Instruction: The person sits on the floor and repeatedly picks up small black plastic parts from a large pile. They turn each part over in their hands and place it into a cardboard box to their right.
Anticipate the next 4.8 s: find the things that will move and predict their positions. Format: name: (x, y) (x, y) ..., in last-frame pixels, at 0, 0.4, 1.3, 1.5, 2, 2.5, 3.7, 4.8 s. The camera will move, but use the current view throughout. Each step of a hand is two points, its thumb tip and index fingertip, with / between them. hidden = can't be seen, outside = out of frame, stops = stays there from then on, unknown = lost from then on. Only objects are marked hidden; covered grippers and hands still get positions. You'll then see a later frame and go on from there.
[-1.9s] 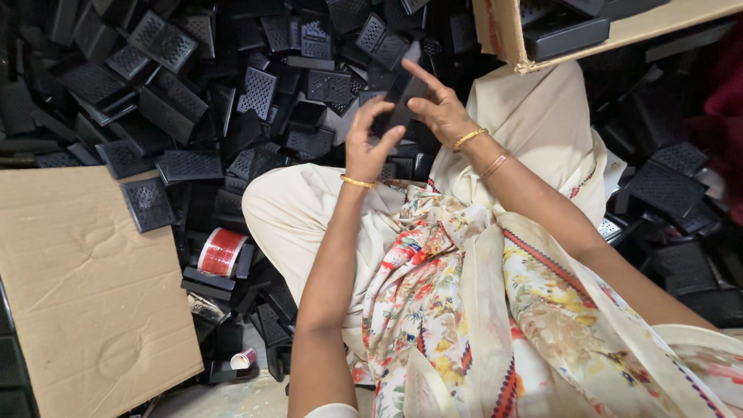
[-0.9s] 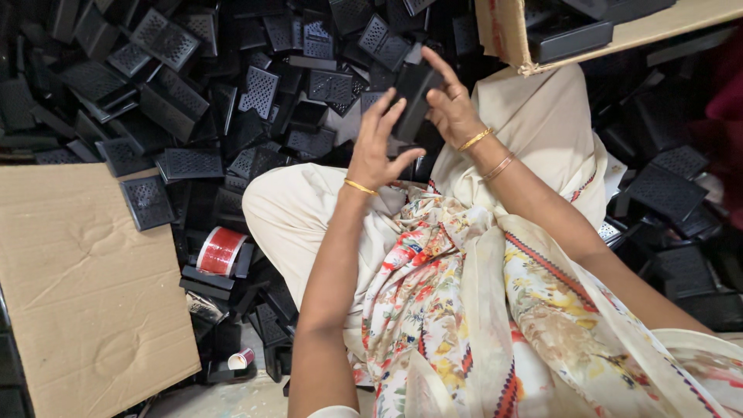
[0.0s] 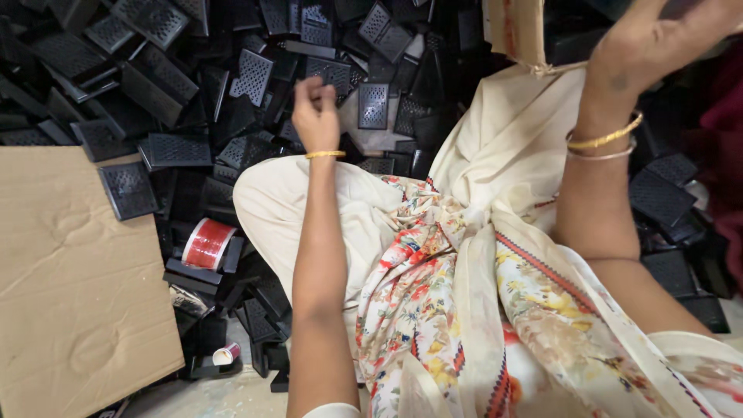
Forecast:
black perforated plastic case half: (373, 106) (373, 106) (362, 92) (341, 77) (295, 94) (298, 91) (287, 103) (295, 101)
left hand: (330, 85)/(320, 76) (374, 110)/(359, 79) (389, 109)/(351, 76) (361, 96)/(322, 74) (320, 113)/(277, 98) (329, 110)/(283, 90) (317, 121)/(279, 107) (331, 120)/(294, 106)
right hand: outside (393, 106)/(390, 74) (399, 100)/(424, 45) (399, 114)/(406, 65) (419, 91)/(424, 50) (418, 146)/(402, 120) (332, 90)/(343, 59) (336, 57)/(344, 32)

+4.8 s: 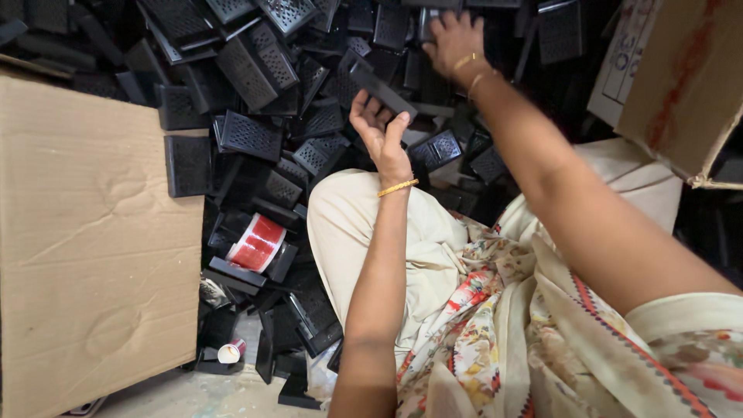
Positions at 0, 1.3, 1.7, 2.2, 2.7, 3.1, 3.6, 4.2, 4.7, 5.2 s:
black perforated plastic case half: (378, 88) (451, 104) (469, 130) (472, 135) (470, 137) (479, 128) (471, 126) (471, 126) (474, 132) (465, 128)
black plastic case half: (439, 23) (479, 112) (482, 130) (482, 134) (476, 138) (486, 127) (478, 126) (479, 129) (480, 134) (469, 125)
left hand: (402, 117)/(364, 90) (458, 135)/(443, 90) (467, 160)/(467, 113) (461, 164)/(467, 121) (457, 165)/(465, 122) (468, 168)/(468, 129) (461, 157)/(456, 131) (464, 164)/(468, 125) (465, 170)/(473, 129) (451, 140)/(445, 119)
right hand: (414, 48)/(429, 23) (497, 111)/(487, 81) (501, 126)/(498, 91) (492, 124)/(493, 93) (488, 125)/(486, 98) (501, 110)/(490, 101) (496, 121)/(490, 96) (487, 131)/(495, 98) (489, 130)/(493, 96) (485, 123)/(482, 108)

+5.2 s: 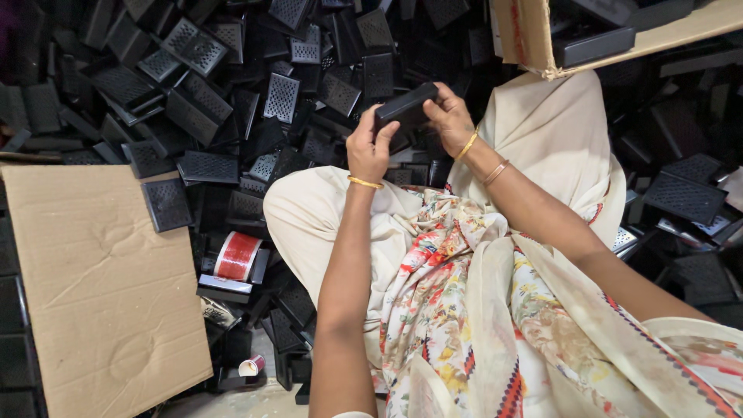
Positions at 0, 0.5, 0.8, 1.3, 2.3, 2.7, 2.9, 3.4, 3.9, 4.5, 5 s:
black perforated plastic case half: (339, 94) (339, 94) (339, 94) (342, 92) (410, 143) (416, 130) (408, 124) (408, 118) (407, 116) (421, 106) hidden
black plastic case half: hidden hidden hidden hidden (237, 59) (276, 76) (364, 103) (397, 122) (399, 119) (416, 109) hidden
left hand: (393, 122)/(382, 105) (312, 109)/(306, 98) (276, 93)/(265, 87) (266, 64)/(236, 20) (263, 83)/(244, 58) (304, 91)/(258, 59) (370, 124)/(345, 87) (400, 156)/(395, 120) (404, 150)/(398, 116) (369, 122)/(350, 95) (373, 114)/(358, 91)
right hand: (422, 98)/(418, 86) outside (395, 112)/(391, 89) (344, 121)/(335, 90) (415, 170)/(405, 119) (419, 119)/(418, 96) (426, 118)/(423, 93) (422, 127)/(422, 93) (422, 117)/(424, 84) (438, 117)/(443, 97) (426, 97)/(422, 79)

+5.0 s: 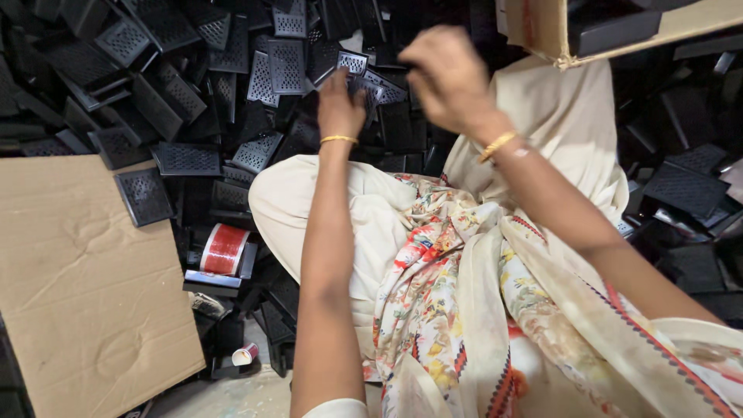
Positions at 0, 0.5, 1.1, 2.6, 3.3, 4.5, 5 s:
black perforated plastic case half: hidden (355, 90) (342, 70) (397, 101) (395, 103) (395, 102) (399, 97)
black plastic case half: hidden (372, 26) (375, 17) (417, 92) (410, 96) (404, 97) (401, 91)
left hand: (362, 91)/(346, 65) (371, 121)/(376, 70) (353, 78)/(328, 78) (395, 144)/(390, 105) (394, 138)/(388, 100) (403, 131)/(389, 92) (387, 113)/(371, 84)
right hand: (419, 76)/(415, 55) (380, 76)/(358, 64) (387, 68)/(365, 32) (436, 113)/(423, 55) (417, 116)/(416, 58) (426, 90)/(415, 51) (419, 93)/(415, 76)

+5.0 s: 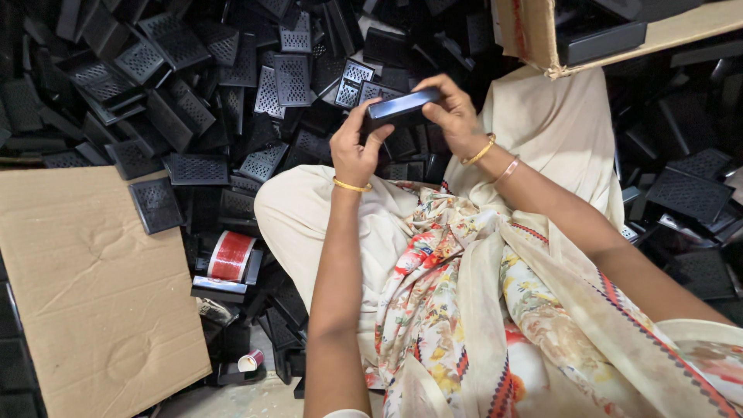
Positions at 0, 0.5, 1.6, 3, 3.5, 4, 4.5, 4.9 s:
black perforated plastic case half: hidden hidden (380, 62) (395, 112) (390, 111) (395, 116) (397, 103) (404, 98)
black plastic case half: hidden hidden (475, 88) (408, 100) (405, 103) (409, 107) (402, 98) (407, 92)
left hand: (390, 125)/(375, 98) (392, 115)/(380, 93) (389, 88)/(389, 63) (399, 124)/(390, 93) (401, 127)/(384, 96) (406, 138)/(400, 103) (397, 120)/(386, 95) (392, 122)/(381, 95)
right hand: (421, 105)/(417, 88) (513, 28)/(532, 11) (457, 94)/(474, 82) (424, 111)/(416, 72) (422, 124)/(408, 76) (423, 129)/(409, 79) (426, 100)/(416, 74) (426, 99)/(427, 79)

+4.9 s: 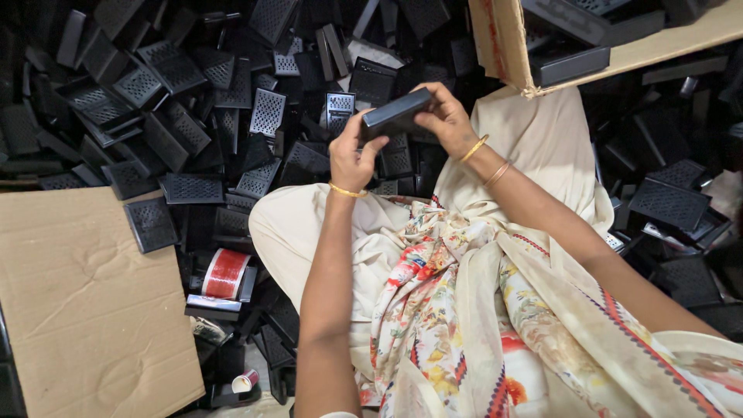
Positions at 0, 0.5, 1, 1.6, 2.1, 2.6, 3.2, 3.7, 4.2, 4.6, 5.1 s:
black perforated plastic case half: (340, 113) (340, 113) (340, 113) (358, 111) (330, 94) (381, 117) (391, 113) (389, 113) hidden hidden hidden
black plastic case half: hidden hidden hidden hidden (414, 111) (397, 106) (400, 106) (393, 106) hidden hidden hidden
left hand: (384, 138)/(374, 113) (334, 115)/(315, 100) (368, 131)/(364, 118) (381, 111)/(358, 90) (336, 95)/(327, 83) (399, 135)/(385, 106) (401, 134)/(388, 103) (388, 131)/(369, 98) (395, 127)/(384, 110) (367, 119)/(369, 91) (359, 119)/(357, 104)
right hand: (417, 115)/(417, 97) outside (414, 99)/(405, 71) (369, 142)/(369, 107) (416, 142)/(395, 103) (410, 118)/(406, 88) (420, 95)/(411, 65) (417, 104)/(417, 89) unknown

